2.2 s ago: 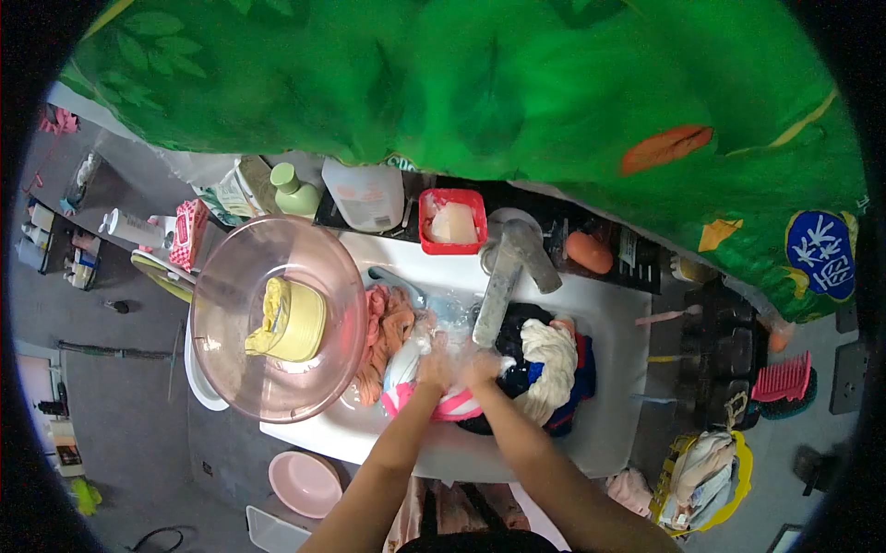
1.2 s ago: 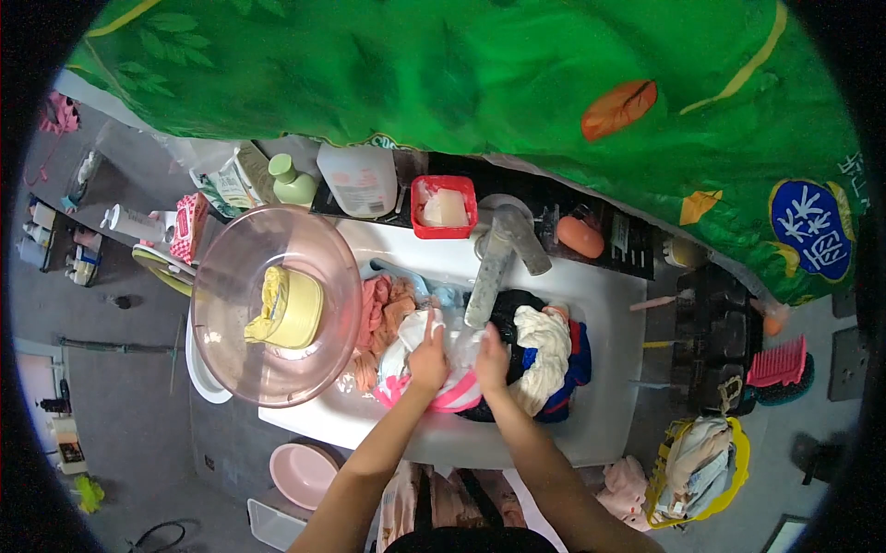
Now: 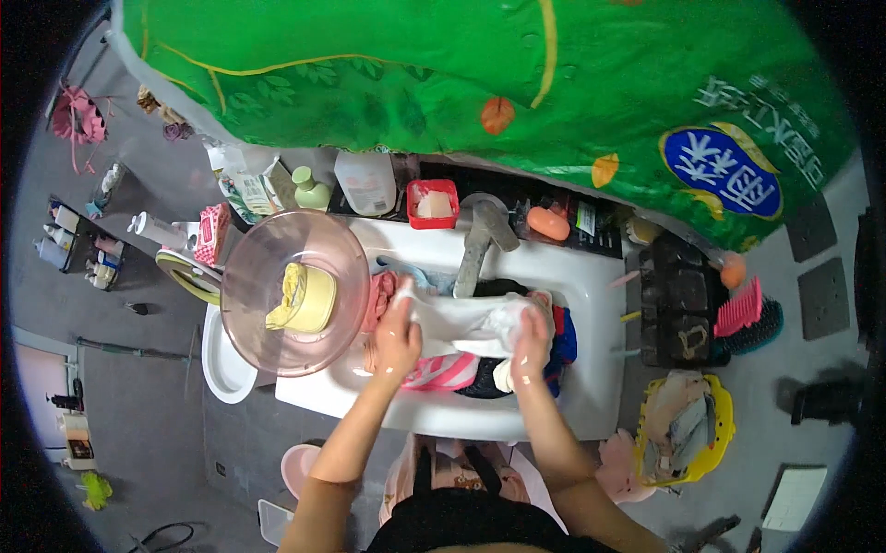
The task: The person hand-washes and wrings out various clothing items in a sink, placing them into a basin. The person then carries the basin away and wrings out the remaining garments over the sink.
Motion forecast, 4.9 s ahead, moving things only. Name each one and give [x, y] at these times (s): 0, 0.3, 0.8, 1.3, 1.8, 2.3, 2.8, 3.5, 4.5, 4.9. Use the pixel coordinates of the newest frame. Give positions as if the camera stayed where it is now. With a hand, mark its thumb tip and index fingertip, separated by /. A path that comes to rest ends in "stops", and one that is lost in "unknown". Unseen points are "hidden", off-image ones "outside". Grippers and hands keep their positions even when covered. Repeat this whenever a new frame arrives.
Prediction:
white garment: [464, 324] [438, 341] [439, 334] [474, 316] [455, 336] [459, 329] [455, 347] [483, 346] [451, 344] [456, 362]
left hand: [411, 322]/[409, 294] [438, 345]/[439, 325] [466, 358]/[462, 328] [472, 321]/[468, 301] [443, 336]/[447, 316] [446, 334]/[439, 334] [427, 326]/[458, 319] [454, 334]/[483, 329] [444, 323]/[446, 310] [460, 341]/[464, 334]
right hand: [526, 312]/[524, 303] [461, 342]/[470, 323] [471, 344]/[467, 336] [456, 329]/[466, 305] [461, 346]/[463, 337] [476, 329]/[482, 325] [465, 371]/[475, 355] [498, 324]/[505, 316] [446, 369]/[470, 328] [458, 378]/[449, 363]

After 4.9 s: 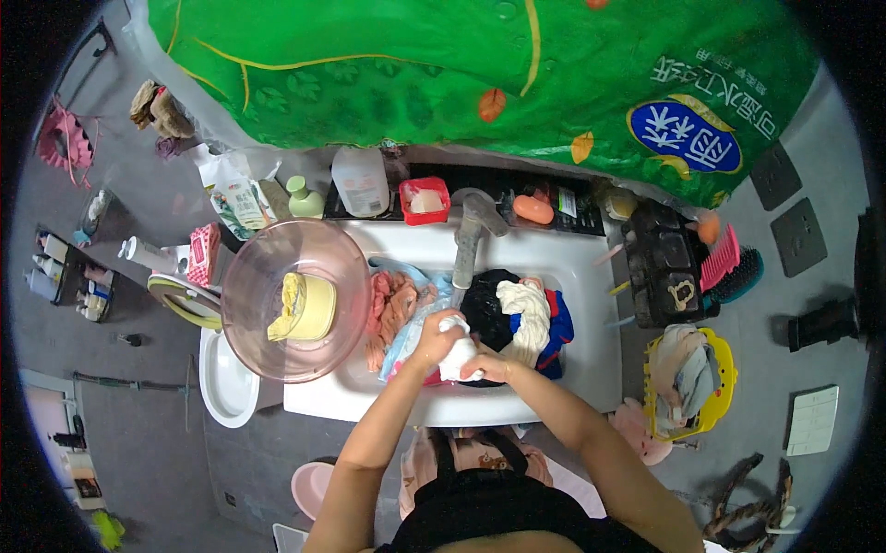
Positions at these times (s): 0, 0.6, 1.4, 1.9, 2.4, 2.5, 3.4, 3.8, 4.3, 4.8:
white garment: [458, 353] [308, 344] [298, 335] stops
pink and white striped garment: [421, 376] [421, 376] [464, 343] [458, 349] [457, 342] [463, 340] [444, 344] [452, 330] [447, 337] [439, 343]
left hand: [460, 331]/[463, 325] [283, 320]/[266, 317] [452, 371]/[455, 348] [451, 363]/[450, 352] [447, 347]/[432, 348] [451, 343]/[439, 343] [429, 350]/[424, 333] [377, 349]/[378, 345] [465, 351]/[452, 323] [438, 333]/[443, 336]
right hand: [462, 369]/[451, 356] [382, 317]/[381, 314] [480, 333]/[486, 321] [470, 317]/[474, 320] [456, 330]/[460, 325] [464, 322]/[463, 325] [459, 335]/[465, 333] [517, 308]/[509, 299] [463, 327]/[468, 314] [460, 320]/[454, 323]

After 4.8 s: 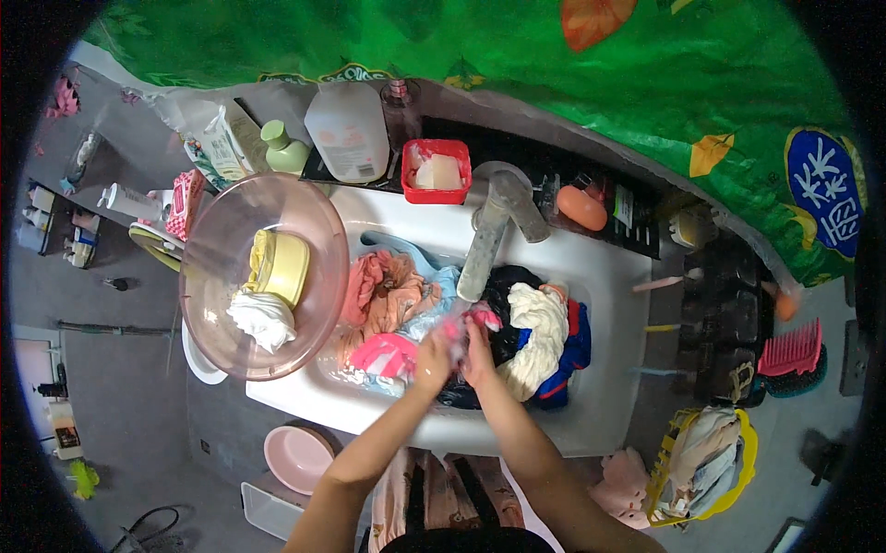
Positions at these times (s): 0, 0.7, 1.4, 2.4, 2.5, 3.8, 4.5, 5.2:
pink and white striped garment: [440, 343] [455, 333] [442, 353] [470, 365] [472, 368] [409, 358] [270, 268] [267, 269]
light blue garment: [429, 311] [429, 311] [429, 311] [429, 311] [429, 311] [429, 311] [429, 311] [433, 346]
black garment: [498, 335] [491, 362] [499, 327] stops
left hand: [441, 331]/[447, 333] [455, 353]/[444, 323] [436, 356]/[444, 347] [466, 369]/[467, 356] [480, 378]/[479, 364] [413, 319]/[431, 302] [275, 308]/[248, 287] [458, 358]/[455, 337]
right hand: [472, 317]/[465, 315] [473, 341]/[487, 326] [472, 329]/[442, 339] [483, 335]/[445, 349] [489, 327]/[452, 335] [417, 380]/[408, 367] [454, 326]/[459, 317] [488, 361]/[493, 359]

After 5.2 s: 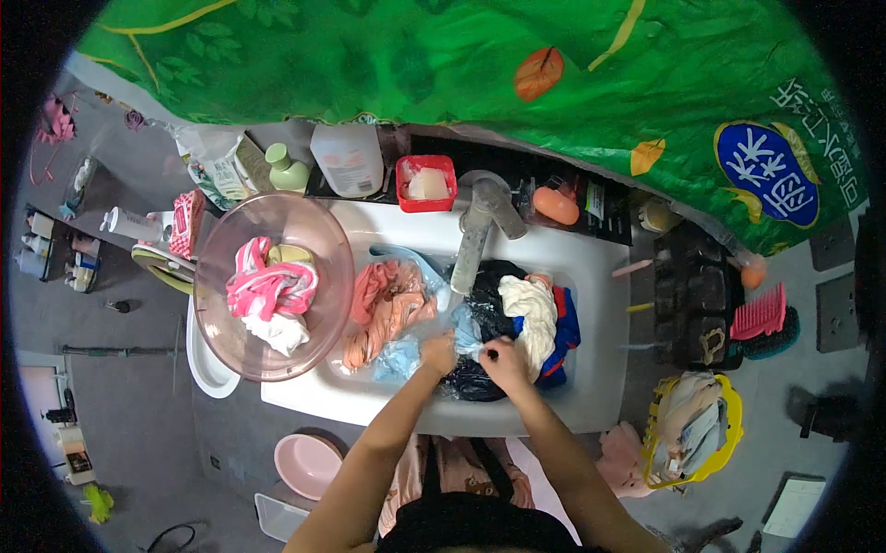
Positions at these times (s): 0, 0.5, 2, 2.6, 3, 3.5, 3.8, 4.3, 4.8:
light blue garment: [432, 336] [430, 348] [501, 325] [445, 329] [420, 354] [466, 319] [475, 307] [474, 318] [443, 345]
black garment: [487, 325] [485, 339] [494, 359] stops
left hand: [455, 353]/[450, 334] [443, 332]/[431, 311] [427, 349]/[436, 335] [437, 350]/[438, 328] [440, 325]/[441, 322] [436, 340]/[430, 343] [456, 340]/[443, 319] [444, 336]/[438, 319] [449, 347]/[443, 321]
right hand: [482, 351]/[487, 349] [467, 326]/[477, 327] [567, 325]/[569, 296] [454, 343]/[468, 324] [456, 315]/[446, 322] [496, 315]/[494, 312] [489, 331]/[497, 303] [507, 351]/[512, 335] [465, 333]/[438, 355]

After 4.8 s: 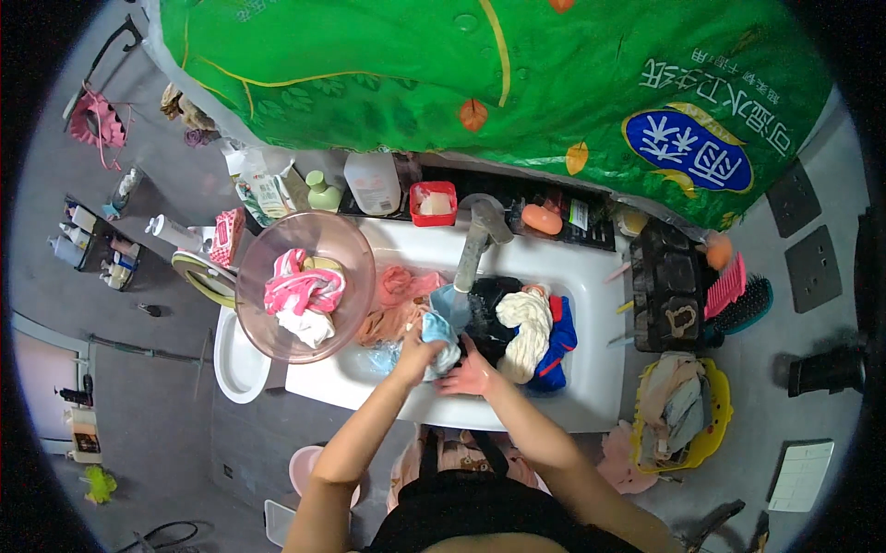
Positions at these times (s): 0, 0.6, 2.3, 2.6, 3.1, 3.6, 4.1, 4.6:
light blue garment: [438, 339] [436, 344] [415, 329] [330, 253] [319, 264] stops
coral pink garment: [404, 285] [404, 285] [404, 285] [404, 285] [404, 285] [412, 295] [427, 316] [445, 320]
peach garment: [389, 322] [389, 322] [389, 322] [389, 322] [400, 318] [432, 354] [388, 337] [388, 337]
left hand: [444, 342]/[439, 321] [410, 319]/[420, 315] [395, 300]/[406, 300] [297, 254]/[307, 252] [368, 348]/[369, 337] [434, 324]/[427, 301] [437, 348]/[432, 347] [439, 321]/[434, 311]
right hand: [460, 336]/[438, 359] [454, 336]/[441, 331] [401, 344]/[397, 334] [359, 248]/[349, 248] [420, 326]/[418, 317] [472, 376]/[476, 372] [438, 337]/[447, 328] [476, 329]/[473, 328]

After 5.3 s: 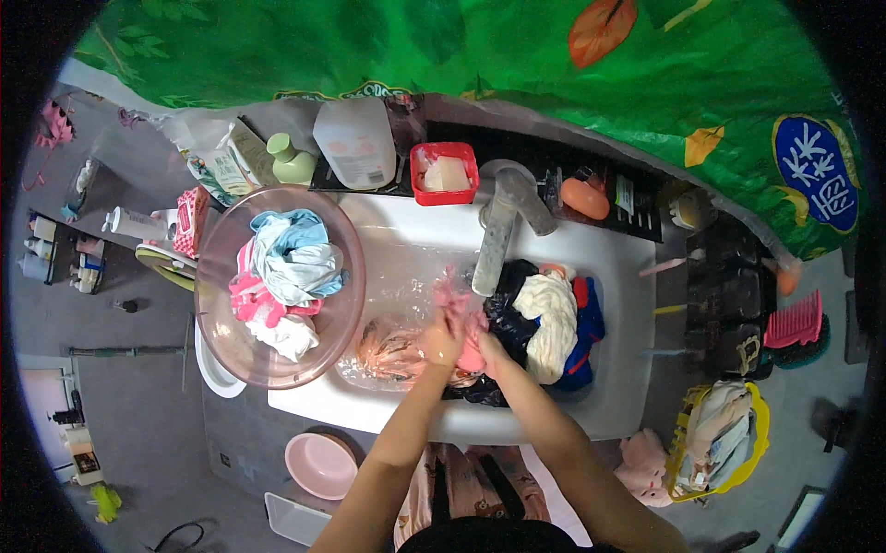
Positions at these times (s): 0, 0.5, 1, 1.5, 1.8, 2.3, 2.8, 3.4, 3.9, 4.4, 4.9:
coral pink garment: [461, 321] [452, 324] [453, 326] [445, 327] [442, 326] [465, 328] [465, 338] [443, 321] [480, 351] [461, 356] [475, 351]
left hand: [456, 317]/[447, 312] [432, 326]/[423, 325] [439, 317]/[425, 299] [463, 335]/[465, 325] [469, 337]/[464, 336] [454, 327]/[444, 302] [426, 317]/[418, 319] [459, 325]/[457, 304] [501, 366]/[490, 365] [434, 322]/[457, 317] [488, 349]/[472, 346]
right hand: [473, 323]/[461, 327] [468, 324]/[470, 328] [466, 335]/[474, 328] [466, 314]/[448, 319] [453, 319]/[444, 324] [482, 336]/[486, 312] [515, 331]/[526, 321] [461, 339]/[465, 325] [482, 320]/[462, 322] [472, 350]/[459, 330] [505, 323]/[470, 333]

